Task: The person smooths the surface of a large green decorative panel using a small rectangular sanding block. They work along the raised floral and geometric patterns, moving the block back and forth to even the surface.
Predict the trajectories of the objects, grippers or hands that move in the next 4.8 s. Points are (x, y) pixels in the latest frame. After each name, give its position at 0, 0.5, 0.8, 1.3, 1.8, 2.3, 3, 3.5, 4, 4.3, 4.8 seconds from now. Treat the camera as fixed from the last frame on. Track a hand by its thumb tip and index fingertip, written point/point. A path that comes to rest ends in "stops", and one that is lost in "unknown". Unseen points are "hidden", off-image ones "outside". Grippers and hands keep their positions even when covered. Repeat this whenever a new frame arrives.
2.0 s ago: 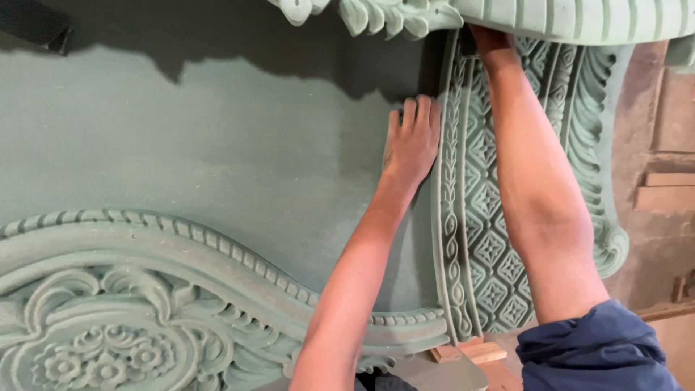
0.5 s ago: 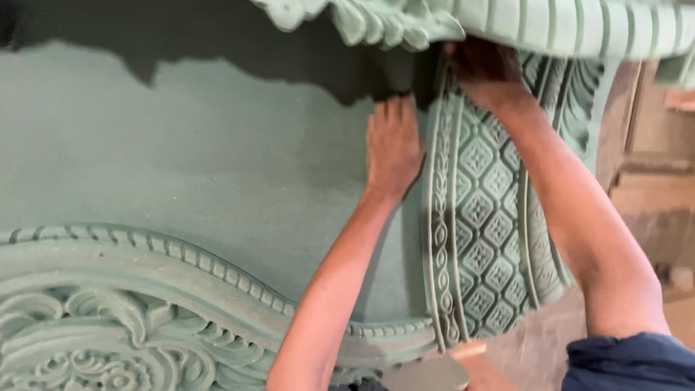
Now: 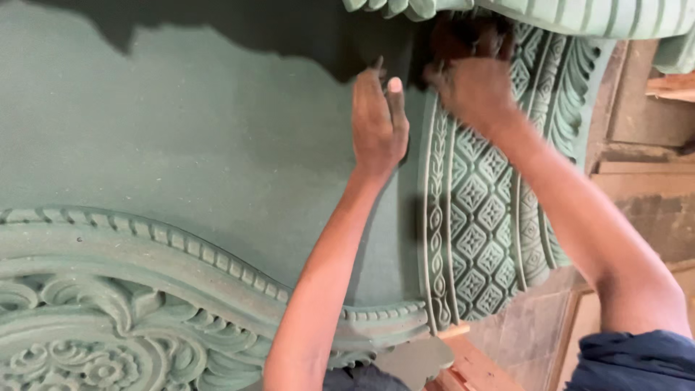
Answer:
dark gray folded sandpaper piece: (380, 72) (389, 212) (426, 152) (437, 102) (435, 137) (432, 181) (432, 204) (441, 243) (437, 99) (429, 128) (421, 240)
gray folded sandpaper piece: (437, 72) (418, 196) (485, 167) (504, 151) (506, 159) (492, 135) (484, 125) (487, 130) (482, 124) (485, 130) (474, 124)
left hand: (397, 89)/(384, 72) (391, 203)/(384, 174) (430, 181)/(426, 150) (444, 101)/(436, 88) (452, 60)/(449, 44) (429, 193)/(426, 170) (441, 249)/(436, 230) (450, 257)/(440, 224) (444, 142)/(453, 94) (448, 158)/(438, 127) (450, 259)/(423, 241)
right hand: (428, 83)/(439, 62) (433, 185)/(430, 172) (479, 159)/(475, 148) (501, 139)/(504, 126) (498, 150)/(503, 137) (483, 134)/(486, 127) (473, 124)/(481, 115) (471, 119)/(481, 110) (475, 123)/(484, 114) (476, 122)/(483, 113) (467, 122)/(473, 111)

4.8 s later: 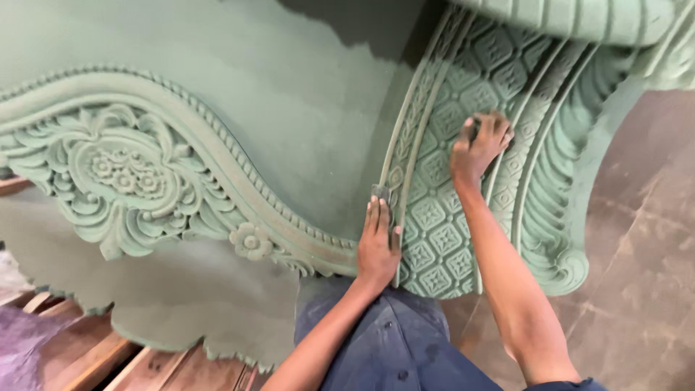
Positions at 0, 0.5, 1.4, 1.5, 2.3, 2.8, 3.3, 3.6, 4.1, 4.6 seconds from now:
dark gray folded sandpaper piece: (380, 195) (382, 178) (351, 231) (329, 228) (271, 184) (264, 115) (288, 167) (289, 171) (275, 170) (229, 163)
gray folded sandpaper piece: (474, 130) (427, 177) (418, 229) (419, 232) (403, 222) (403, 230) (285, 150) (298, 170) (328, 220) (321, 212)
left hand: (398, 224)/(381, 196) (392, 206)/(373, 177) (337, 239)/(344, 231) (333, 240)/(341, 231) (277, 202)/(290, 195) (252, 115)/(257, 110) (290, 162)/(298, 156) (299, 176)/(305, 178) (280, 169)/(285, 161) (230, 167)/(238, 156)
right hand: (468, 126)/(475, 118) (422, 171)/(423, 151) (416, 218)/(416, 209) (416, 219)/(415, 209) (405, 213)/(404, 207) (403, 218)/(404, 211) (281, 180)/(287, 149) (283, 197)/(296, 176) (335, 214)/(329, 201) (323, 227)/(319, 207)

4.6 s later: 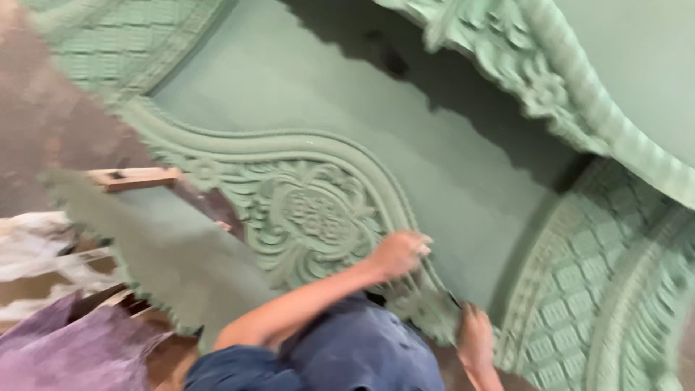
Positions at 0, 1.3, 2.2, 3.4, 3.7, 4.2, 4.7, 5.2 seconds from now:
dark gray folded sandpaper piece: (421, 250) (357, 164) (279, 146) (225, 157) (220, 151) (226, 148) (224, 145) (230, 149)
gray folded sandpaper piece: (459, 305) (422, 207) (321, 157) (273, 151) (261, 150) (299, 138) (291, 141) (269, 134)
left hand: (424, 255)/(429, 246) (365, 173)/(368, 153) (281, 152)/(282, 139) (222, 151)/(219, 140) (218, 145)/(217, 139) (224, 144)/(223, 137) (223, 141)/(222, 133) (232, 146)/(230, 136)
right hand: (459, 319)/(458, 300) (426, 213)/(424, 211) (326, 164)/(327, 160) (242, 140)/(240, 135) (266, 165)/(265, 142) (288, 160)/(293, 129) (274, 166)/(284, 138) (253, 155)/(261, 126)

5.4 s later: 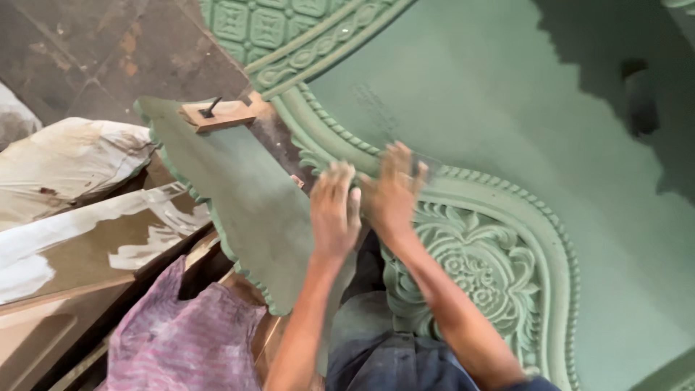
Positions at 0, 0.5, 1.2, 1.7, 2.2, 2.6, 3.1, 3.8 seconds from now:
dark gray folded sandpaper piece: (353, 187) (371, 184) (404, 192) (485, 225) (492, 270) (539, 292) (566, 327) (568, 339)
gray folded sandpaper piece: (416, 166) (479, 194) (448, 153) (539, 238) (546, 307) (553, 375) outside outside
left hand: (356, 189)/(351, 167) (382, 183)/(372, 151) (420, 202)/(413, 161) (494, 234)/(495, 193) (521, 258)/(530, 219) (544, 299)/(566, 268) (554, 349)/(579, 326) (558, 352)/(583, 333)
right hand: (367, 180)/(393, 152) (431, 190)/(464, 169) (405, 161)/(424, 132) (489, 229)/(521, 208) (500, 281)/(537, 275) (533, 351)/(564, 353) outside outside

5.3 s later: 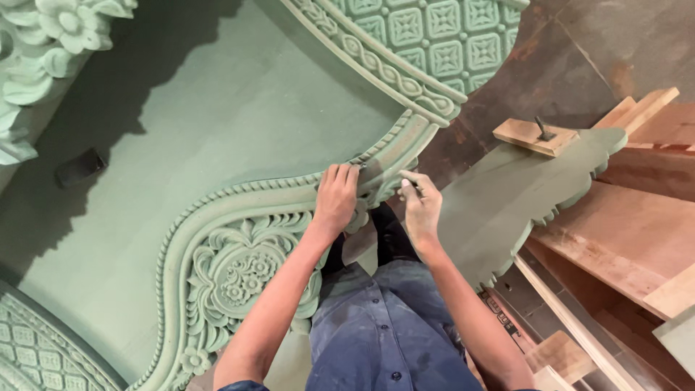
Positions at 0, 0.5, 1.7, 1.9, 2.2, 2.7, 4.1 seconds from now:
dark gray folded sandpaper piece: (364, 172) (404, 156) (384, 162) (358, 160) (320, 182) (262, 192) (182, 244)
gray folded sandpaper piece: (414, 187) (444, 182) (444, 203) (443, 211) (423, 192) (393, 157) (354, 136)
left hand: (352, 184)/(356, 166) (378, 172)/(383, 155) (369, 169)/(382, 147) (351, 181)/(362, 164) (315, 195)/(322, 182) (273, 203)/(279, 194) (188, 247)/(185, 242)
right hand: (404, 181)/(401, 172) (434, 176)/(433, 167) (436, 197)/(434, 188) (433, 201)/(432, 192) (410, 181)/(407, 172) (384, 149)/(399, 129) (343, 157)/(349, 135)

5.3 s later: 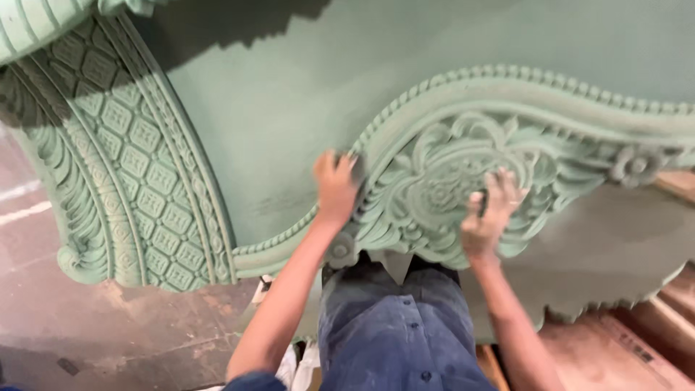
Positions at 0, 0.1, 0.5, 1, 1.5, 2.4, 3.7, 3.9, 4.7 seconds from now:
dark gray folded sandpaper piece: (352, 168) (377, 127) (365, 170) (353, 186) (341, 206) (289, 269) (307, 267) (309, 267) (313, 278)
gray folded sandpaper piece: (483, 201) (448, 211) (444, 215) (444, 217) (390, 231) (360, 197) (356, 216) (318, 237) (295, 240)
left hand: (355, 165)/(351, 155) (376, 130)/(374, 121) (363, 177)/(365, 158) (345, 195)/(347, 185) (318, 193)/(322, 193) (289, 264)/(294, 260) (318, 255)/(304, 242) (309, 266)/(293, 258) (309, 277)/(300, 272)
right hand: (478, 194)/(491, 176) (442, 204)/(455, 189) (439, 203)/(455, 190) (437, 201)/(454, 187) (381, 222)/(383, 207) (373, 208)/(358, 203) (369, 222)/(337, 222) (338, 235)/(315, 234) (298, 242)/(285, 237)

